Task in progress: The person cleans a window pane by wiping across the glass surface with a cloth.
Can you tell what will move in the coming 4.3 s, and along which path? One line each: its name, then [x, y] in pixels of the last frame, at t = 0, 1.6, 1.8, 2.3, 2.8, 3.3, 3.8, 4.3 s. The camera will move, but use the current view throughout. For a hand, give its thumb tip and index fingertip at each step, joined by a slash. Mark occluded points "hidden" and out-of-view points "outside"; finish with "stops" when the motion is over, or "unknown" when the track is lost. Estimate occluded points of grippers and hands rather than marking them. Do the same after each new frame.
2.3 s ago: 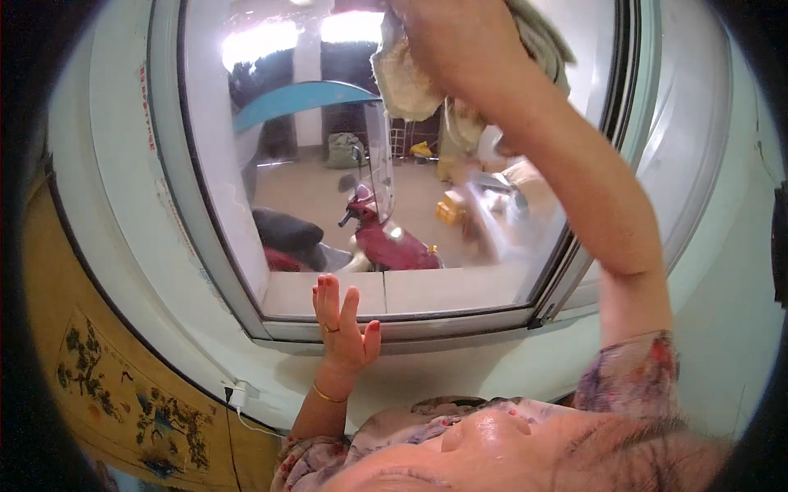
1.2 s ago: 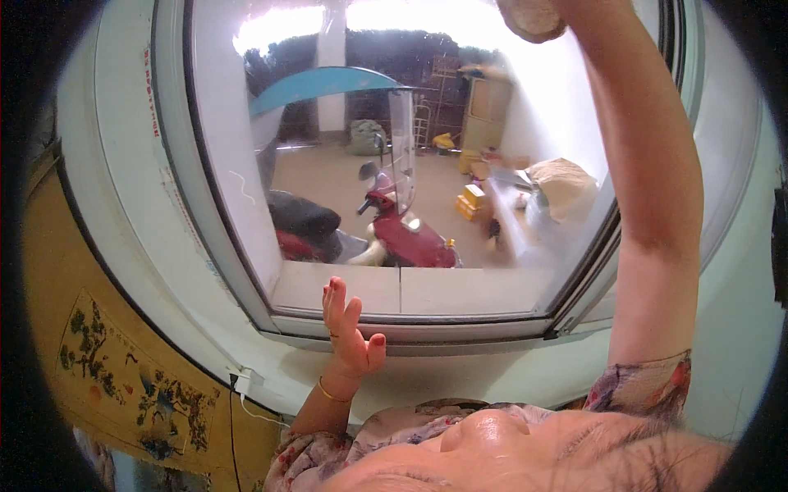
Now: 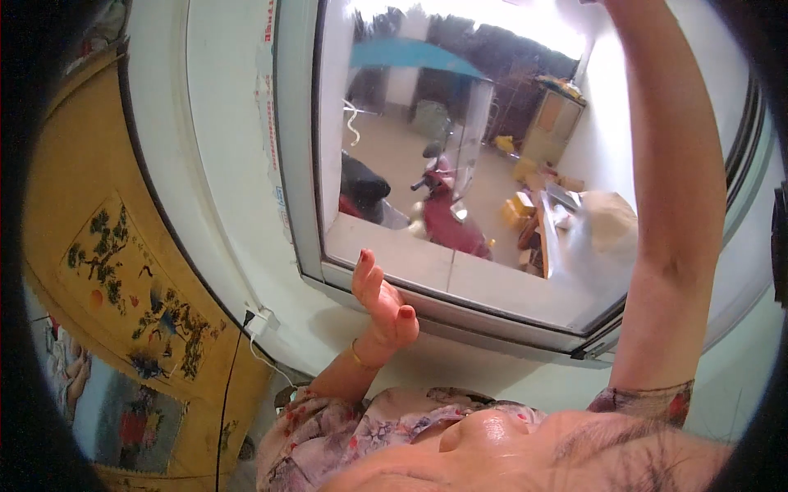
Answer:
gray-green cleaning cloth: hidden [682, 177] [568, 236] [615, 199] [728, 147] [593, 310] [713, 136] [748, 109]
left hand: [406, 309]/[374, 266] [409, 297]/[385, 247] [399, 299]/[376, 249] [407, 292]/[385, 245] unknown
right hand: outside [651, 99]/[655, 69] [550, 256]/[551, 208] [599, 209]/[595, 165] unknown

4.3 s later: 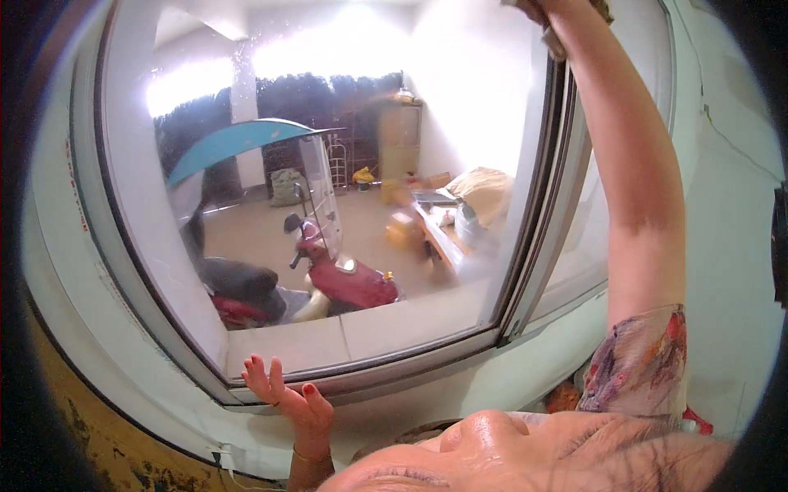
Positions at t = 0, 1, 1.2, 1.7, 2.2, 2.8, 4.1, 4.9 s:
gray-green cleaning cloth: [552, 18] outside outside [451, 324] [388, 20] [317, 261] [295, 366] [518, 35]
left hand: [307, 386]/[272, 361] [370, 9]/outside outside outside outside unknown
right hand: outside outside outside [411, 350]/[394, 350] outside [281, 285]/[257, 270] [259, 395]/[251, 387] outside

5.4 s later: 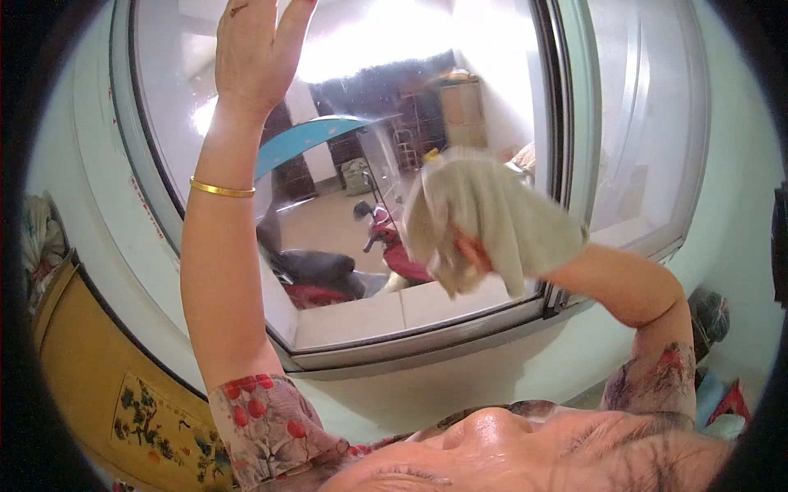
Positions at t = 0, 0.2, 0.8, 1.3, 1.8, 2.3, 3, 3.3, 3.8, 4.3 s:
gray-green cleaning cloth: [486, 221] [500, 304] outside [483, 102] [468, 200] outside [461, 296] [366, 69] [295, 10] [309, 24]
left hand: outside [310, 0]/outside [303, 4]/outside [304, 8]/outside [300, 5]/outside outside [239, 0]/outside [211, 4]/outside [230, 11]/outside [304, 69]/[295, 34]
right hand: [450, 244]/[434, 233] [477, 336]/[473, 324] outside [449, 95]/[436, 58] [440, 235]/[404, 234] outside [437, 335]/[422, 335] [325, 86]/[303, 72] outside [273, 72]/[237, 47]

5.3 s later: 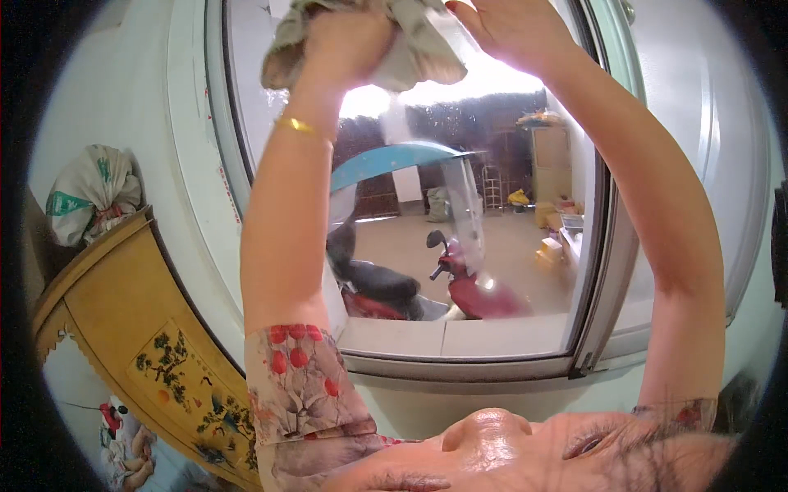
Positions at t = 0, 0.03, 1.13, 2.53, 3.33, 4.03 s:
gray-green cleaning cloth: [363, 39] [351, 32] [378, 279] [381, 192] [405, 274] [437, 112]
left hand: [370, 42]/[374, 15] [361, 29]/[361, 5] [395, 283]/[363, 249] [399, 185]/[372, 147] [424, 299]/[418, 254] [472, 99]/[460, 60]
right hand: [457, 7]/outside [457, 7]/outside [478, 189]/[483, 135] [485, 195]/[489, 147] [485, 192]/[486, 142] [502, 195]/[522, 134]

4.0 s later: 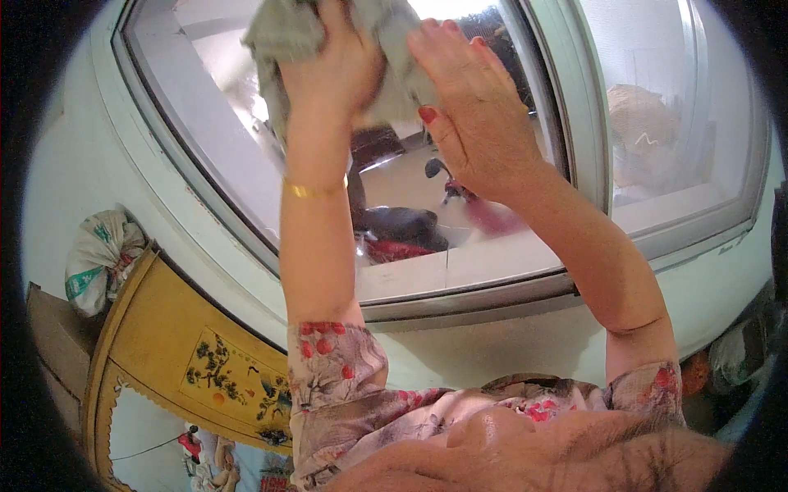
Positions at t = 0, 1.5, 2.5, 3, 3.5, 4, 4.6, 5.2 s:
gray-green cleaning cloth: [339, 55] [418, 35] [438, 19] [497, 161] [438, 221] [328, 47] [426, 288] [229, 94]
left hand: [370, 28]/outside outside outside [529, 176]/[525, 135] [465, 224]/[440, 194] [330, 19]/[304, 1] [449, 306]/[423, 272] [232, 57]/[221, 51]
right hand: [425, 114]/[416, 44] [519, 267]/[526, 213] [569, 262]/[574, 224] [574, 261]/[581, 224] [558, 256]/[559, 216] [536, 250]/[531, 206] [519, 262]/[509, 221] [521, 259]/[509, 221]

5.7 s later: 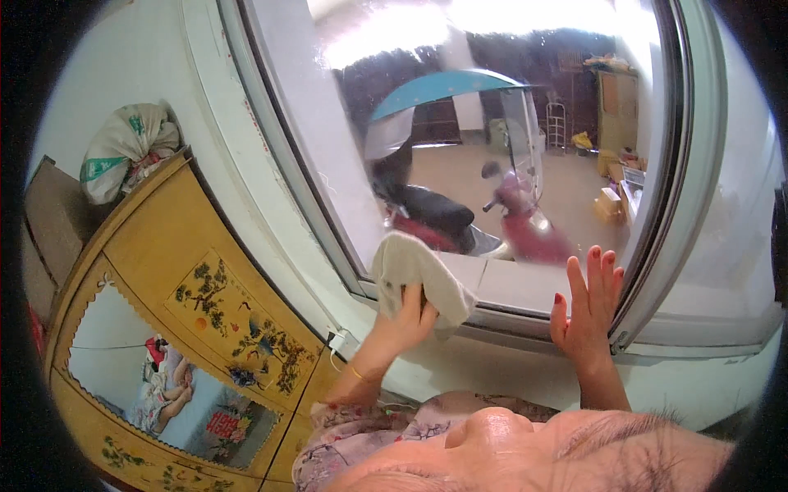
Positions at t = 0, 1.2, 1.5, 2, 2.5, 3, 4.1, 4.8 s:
gray-green cleaning cloth: [416, 277] [422, 270] [368, 216] [530, 119] [536, 133] [322, 151] [559, 236] outside
left hand: [427, 298]/[411, 258] [445, 287]/[434, 272] [401, 213]/[380, 189] [592, 150]/[571, 136] [543, 170]/[543, 151] [328, 137]/[327, 134] [583, 295]/[573, 274] unknown
right hand: [562, 297]/[569, 258] [566, 296]/[573, 258] [562, 299]/[570, 260] [557, 300]/[566, 262] [565, 299]/[575, 263] [568, 298]/[581, 259] [550, 302]/[557, 278] [554, 301]/[558, 259]

